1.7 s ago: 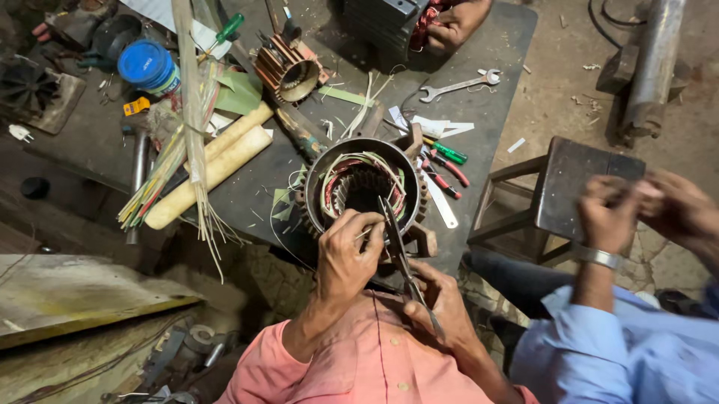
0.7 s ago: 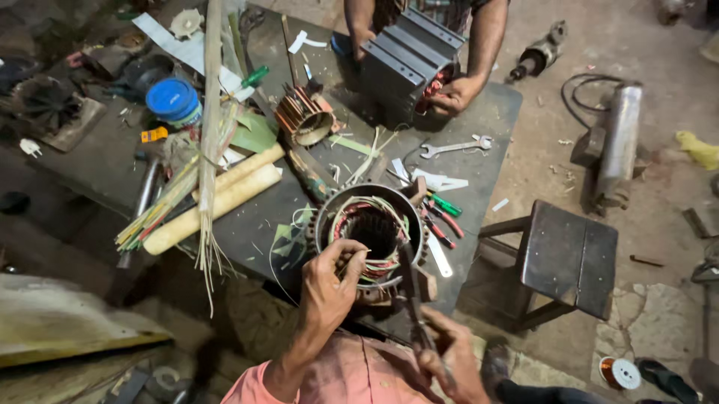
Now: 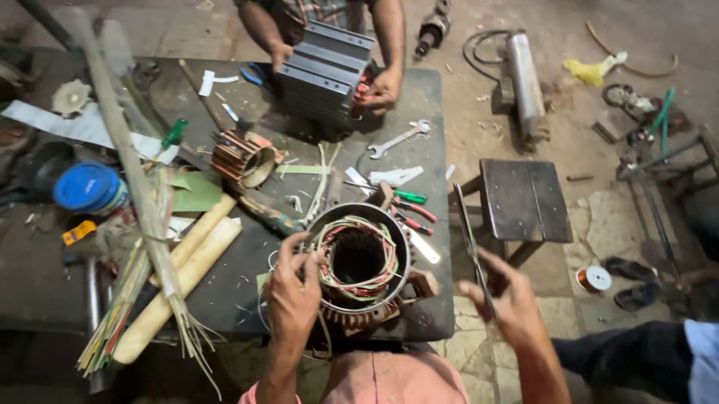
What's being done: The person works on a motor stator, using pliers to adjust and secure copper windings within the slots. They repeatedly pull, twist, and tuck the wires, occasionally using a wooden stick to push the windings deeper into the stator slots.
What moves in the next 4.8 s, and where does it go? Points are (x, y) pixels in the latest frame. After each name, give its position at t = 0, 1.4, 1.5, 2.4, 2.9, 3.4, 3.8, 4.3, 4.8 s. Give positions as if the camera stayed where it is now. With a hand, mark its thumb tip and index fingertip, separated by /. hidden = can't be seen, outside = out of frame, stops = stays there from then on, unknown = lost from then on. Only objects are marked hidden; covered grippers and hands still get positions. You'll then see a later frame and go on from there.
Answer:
scissors with red and black handles: (477, 264) (402, 204) stops
length of thin white string: (265, 297) (276, 255) stops
left hand: (314, 255)/(302, 237) (201, 142)/(217, 137) (226, 160)/(236, 138) (352, 294)/(349, 291) (363, 295)/(366, 294) (363, 286)/(358, 284) (357, 277)/(355, 274) (357, 270)/(355, 269) (358, 267)/(356, 265)
right hand: (462, 288)/(473, 253) (407, 247)/(389, 232) (400, 265)/(374, 245) (383, 301)/(360, 287) (393, 291)/(383, 279) (386, 280)/(380, 266) (386, 289)/(372, 270) (388, 273)/(374, 265) (375, 269)/(377, 257)

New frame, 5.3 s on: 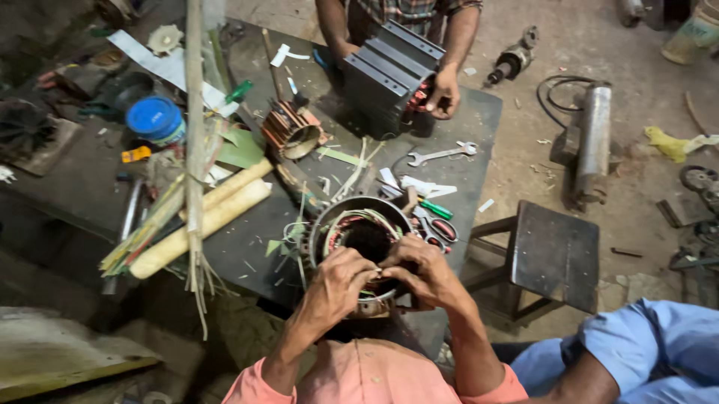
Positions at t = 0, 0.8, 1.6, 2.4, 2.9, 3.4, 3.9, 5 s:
left hand: (370, 273)/(372, 270) (367, 272)/(367, 270) (381, 273)/(384, 266) (388, 278)/(393, 269) (386, 277)/(388, 271) (366, 287)/(365, 279) stops
right hand: (385, 273)/(385, 266) (382, 273)/(382, 265) (391, 275)/(393, 259) (398, 269)/(401, 262) (391, 268)/(392, 264) (383, 287)/(378, 273) (371, 298)/(375, 278) (387, 281)/(387, 270)

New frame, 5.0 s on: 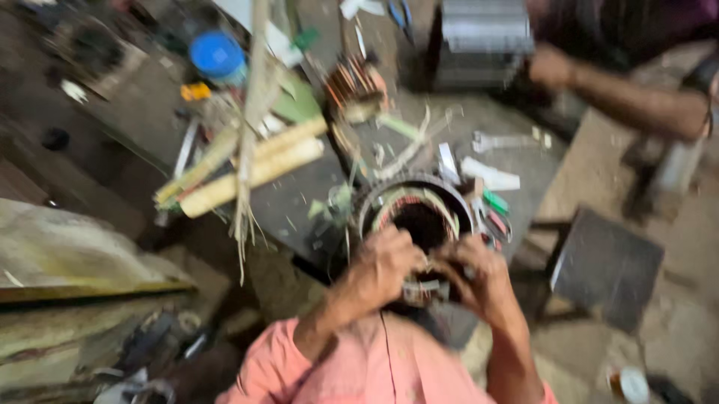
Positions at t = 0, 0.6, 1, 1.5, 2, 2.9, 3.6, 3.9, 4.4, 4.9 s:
left hand: (413, 260)/(416, 261) (414, 257)/(415, 253) (414, 257)/(415, 252) (407, 255)/(416, 251) (402, 257)/(413, 251) (425, 259)/(422, 252) (426, 253)/(424, 248) (423, 253)/(426, 251) (419, 252)/(425, 253) (418, 253)/(415, 252)

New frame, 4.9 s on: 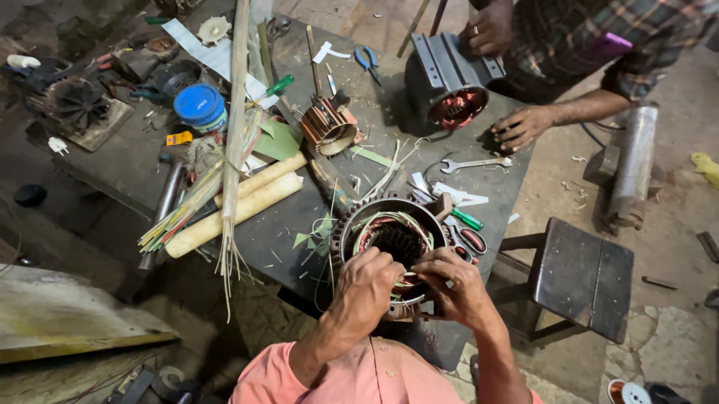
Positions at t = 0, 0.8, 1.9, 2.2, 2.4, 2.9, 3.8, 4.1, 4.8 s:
left hand: (399, 274)/(397, 274) (403, 271)/(405, 270) (406, 270)/(406, 267) (408, 275)/(408, 264) (399, 274)/(399, 275) (403, 276)/(402, 272) (408, 273)/(404, 273) (398, 280)/(397, 259) (401, 272)/(396, 272)
right hand: (424, 276)/(418, 266) (423, 272)/(421, 262) (425, 268)/(423, 258) (428, 270)/(422, 259) (432, 273)/(426, 263) (433, 272)/(431, 263) (435, 273)/(431, 262) (437, 269)/(426, 255) (441, 261)/(429, 253)

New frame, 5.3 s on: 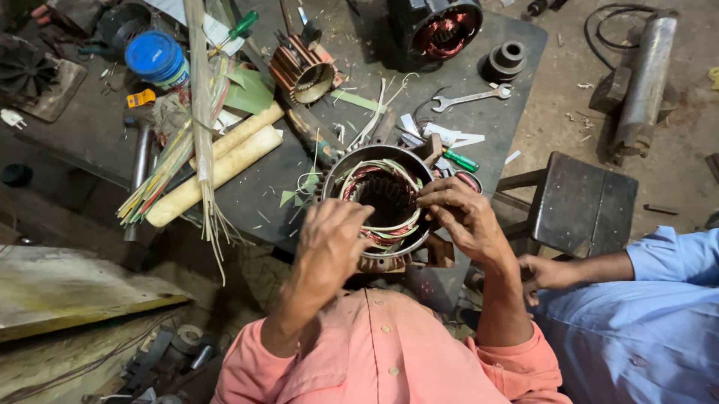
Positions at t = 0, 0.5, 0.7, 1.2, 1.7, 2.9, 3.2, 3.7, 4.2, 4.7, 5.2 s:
left hand: (370, 236)/(370, 206) (382, 240)/(382, 221) (381, 232)/(385, 232) (392, 233)/(390, 227) (376, 236)/(374, 230) (353, 241)/(362, 231) (347, 240)/(358, 231) (360, 241)/(361, 228) (366, 249)/(368, 231) (362, 216)/(357, 193) (349, 194)/(357, 155)
right hand: (434, 208)/(421, 201) (429, 209)/(421, 199) (436, 203)/(425, 196) (437, 199)/(428, 191) (415, 227)/(409, 214) (416, 225)/(413, 214) (418, 228)/(412, 217) (418, 221)/(412, 211) (405, 230)/(406, 220) (402, 211)/(402, 193) (406, 203)/(398, 161)

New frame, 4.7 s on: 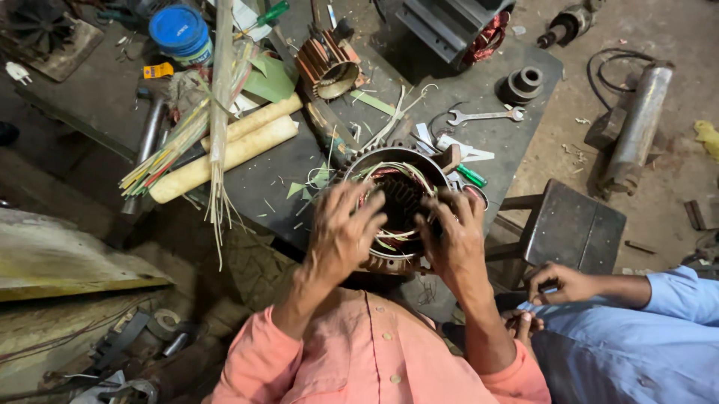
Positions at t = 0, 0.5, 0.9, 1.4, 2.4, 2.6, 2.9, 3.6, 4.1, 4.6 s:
left hand: (382, 219)/(380, 195) (370, 194)/(383, 157) (374, 196)/(387, 157) (377, 316)/(398, 293) (393, 318)/(404, 300) (393, 325)/(402, 308) (399, 328)/(407, 313) (406, 253)/(404, 242) (395, 253)/(392, 248) (395, 269)/(396, 245)
right hand: (422, 218)/(426, 200) (425, 210)/(424, 168) (431, 207)/(428, 168) (461, 223)/(465, 203) (395, 272)/(403, 225) (392, 275)/(403, 224) (388, 273)/(404, 223) (408, 254)/(406, 234) (406, 256)/(404, 245) (399, 271)/(404, 241)

